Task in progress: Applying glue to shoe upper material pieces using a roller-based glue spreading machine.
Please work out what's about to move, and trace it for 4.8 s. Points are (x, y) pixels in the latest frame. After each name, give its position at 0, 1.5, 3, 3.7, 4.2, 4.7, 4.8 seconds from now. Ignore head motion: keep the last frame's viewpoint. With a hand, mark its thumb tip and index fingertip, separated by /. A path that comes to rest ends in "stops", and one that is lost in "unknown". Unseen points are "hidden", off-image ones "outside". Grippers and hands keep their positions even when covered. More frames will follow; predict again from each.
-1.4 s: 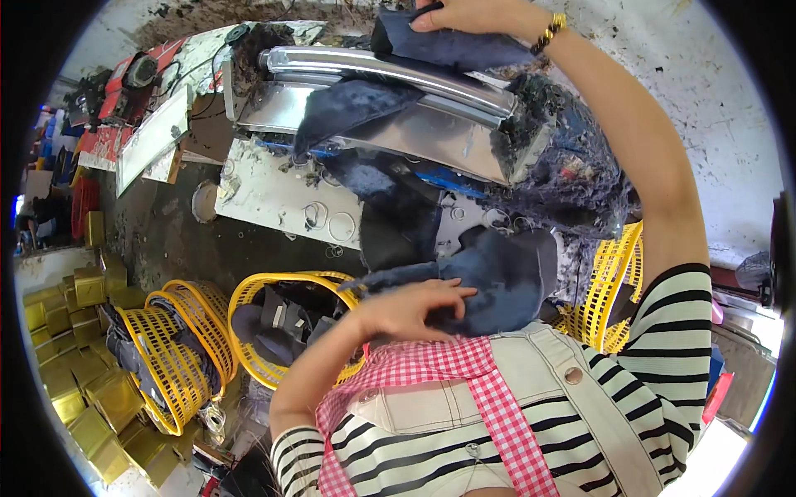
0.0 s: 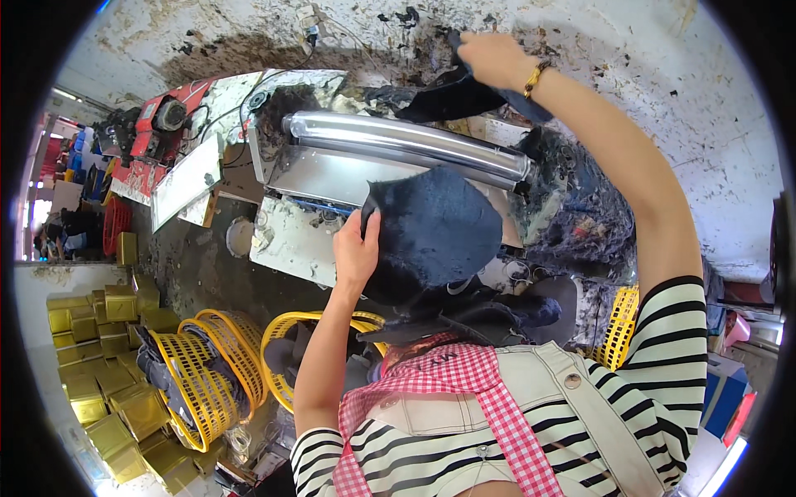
dark navy plush shoe upper piece: (466, 94) hidden (443, 91) (431, 98) hidden hidden hidden
dark navy plush shoe upper piece: (429, 236) (479, 79) (479, 126) (426, 116) hidden hidden hidden
dark navy plush shoe upper piece: hidden (466, 277) (432, 241) (431, 197) (439, 110) (470, 71) (464, 65)
dark navy plush shoe upper piece: hidden hidden (508, 273) (508, 273) (497, 286) (484, 324) (490, 330)
left hand: (376, 212)/(373, 217) (437, 272)/(417, 254) (380, 193)/(368, 203) (410, 220)/(396, 189) (461, 290)/(455, 272) (466, 317)/(453, 299) (470, 322)/(458, 298)
right hand: (476, 60)/(475, 59) (496, 14)/(510, 1) (428, 114)/(465, 114) (450, 135)/(464, 125) (462, 64)/(477, 48) (489, 9)/outside (490, 0)/outside

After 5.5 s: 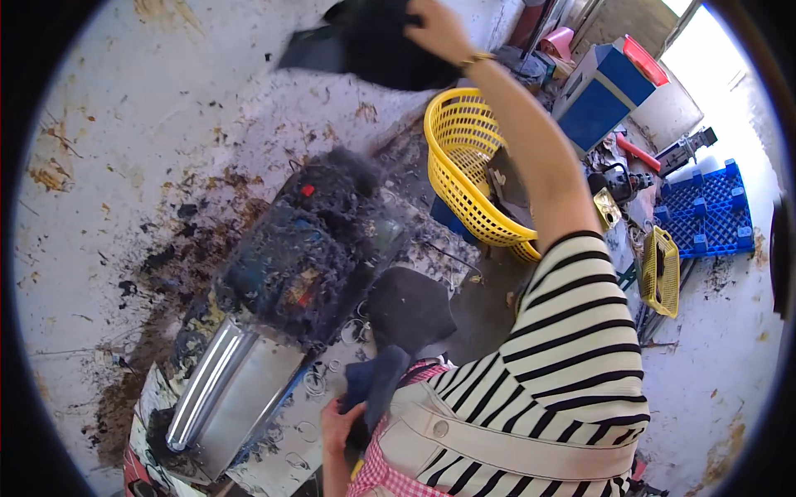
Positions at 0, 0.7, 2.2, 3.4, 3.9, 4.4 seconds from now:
dark navy plush shoe upper piece: (373, 385) (294, 444) (203, 396) (349, 73) (504, 181) (504, 181)
dark navy plush shoe upper piece: hidden hidden (380, 394) (377, 421) (332, 492) (300, 494)
left hand: (362, 404)/(351, 397) (274, 459)/(268, 454) (380, 430)/(366, 405) (371, 469)/(369, 456) outside/(304, 494) outside/(274, 494)
right hand: (406, 32)/(406, 20) (354, 223)/(332, 204) (161, 366)/(152, 355) (394, 25)/(391, 16) (477, 216)/(468, 213) (303, 469)/(271, 452)

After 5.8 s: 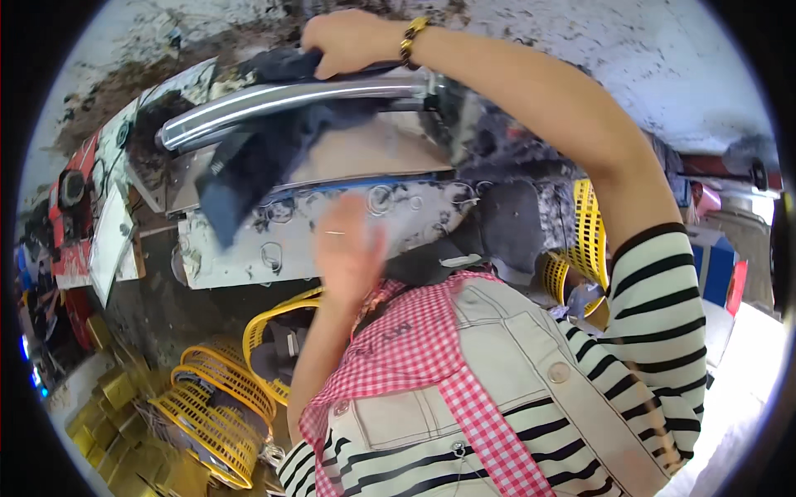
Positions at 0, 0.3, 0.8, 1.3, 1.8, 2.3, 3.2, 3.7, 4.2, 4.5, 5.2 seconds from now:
dark navy plush shoe upper piece: (280, 130) (247, 116) outside outside (326, 40) hidden hidden hidden hidden hidden hidden
dark navy plush shoe upper piece: (498, 230) (499, 234) (434, 253) (319, 189) (303, 136) (279, 82) outside (683, 114) (654, 237) hidden hidden
left hand: (380, 221)/(359, 190) (467, 265)/(470, 254) (424, 276)/(429, 251) (279, 193)/(284, 211) (300, 181)/(264, 159) (295, 188)/(252, 175) (286, 238)/(262, 220) (276, 280)/(258, 264) (307, 286)/(294, 274) (334, 302)/(335, 307) (341, 348)/(341, 346)
right hand: (328, 67)/(328, 54) (297, 63)/(287, 48) outside outside (312, 73)/(349, 61) (306, 22)/outside outside (683, 143)/(689, 122) (629, 199)/(632, 186) (250, 125)/(248, 79) (178, 98)/(200, 95)

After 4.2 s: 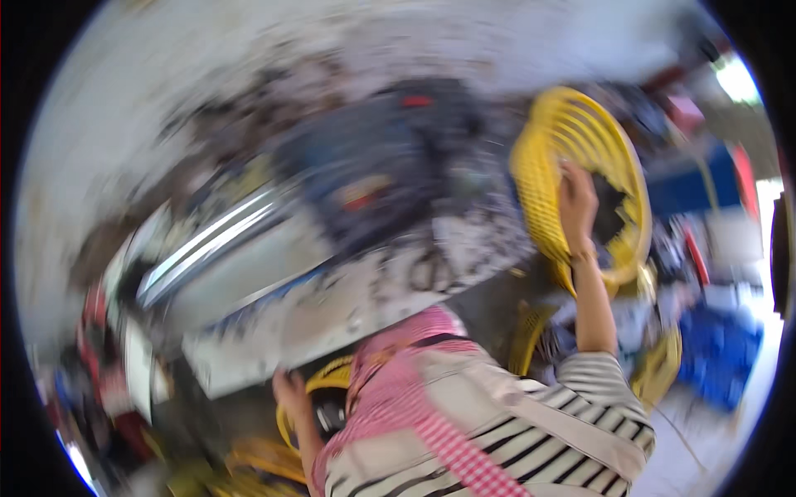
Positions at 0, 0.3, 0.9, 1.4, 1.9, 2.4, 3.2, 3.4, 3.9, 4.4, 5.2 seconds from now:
bunch of navy and gray shoe upper pieces: hidden (366, 420) (366, 420) (366, 420) (366, 420) (385, 389) (411, 383) (407, 377) (387, 412) (397, 451) (302, 369)
dark navy plush shoe upper piece: hidden hidden hidden hidden hidden hidden (366, 307) (363, 306) (353, 304) (371, 302) (451, 359)
left hand: (295, 371)/(283, 364) (318, 380)/(322, 383) (347, 414)/(348, 412) (256, 410)/(253, 390) (375, 422)/(371, 421) (381, 404)/(393, 412) (394, 386)/(396, 378) (398, 399)/(400, 391) (384, 428)/(384, 426) (400, 471)/(404, 465) (314, 397)/(313, 381)
right hand: (560, 184)/(557, 169) (187, 280)/(174, 248) (150, 254)/(166, 244) (238, 405)/(246, 417) (347, 405)/(334, 390) (358, 373)/(356, 353) (333, 297)/(343, 284) (354, 286)/(366, 280) (361, 306)/(358, 289) (342, 312)/(344, 299) (481, 326)/(471, 331)

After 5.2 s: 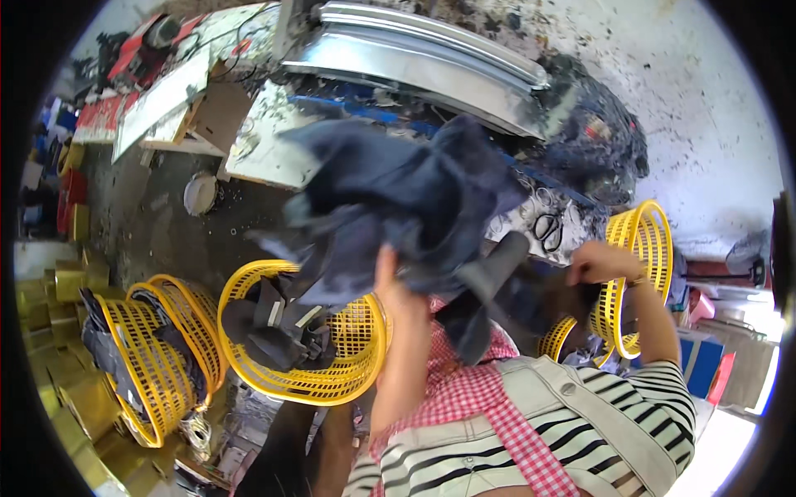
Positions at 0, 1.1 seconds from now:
bunch of navy and gray shoe upper pieces: (398, 211) (580, 178)
dark navy plush shoe upper piece: (545, 296) (499, 99)
left hand: (387, 249)/(387, 236) (464, 74)/(465, 65)
right hand: (584, 279)/(572, 280) (532, 94)/(508, 73)

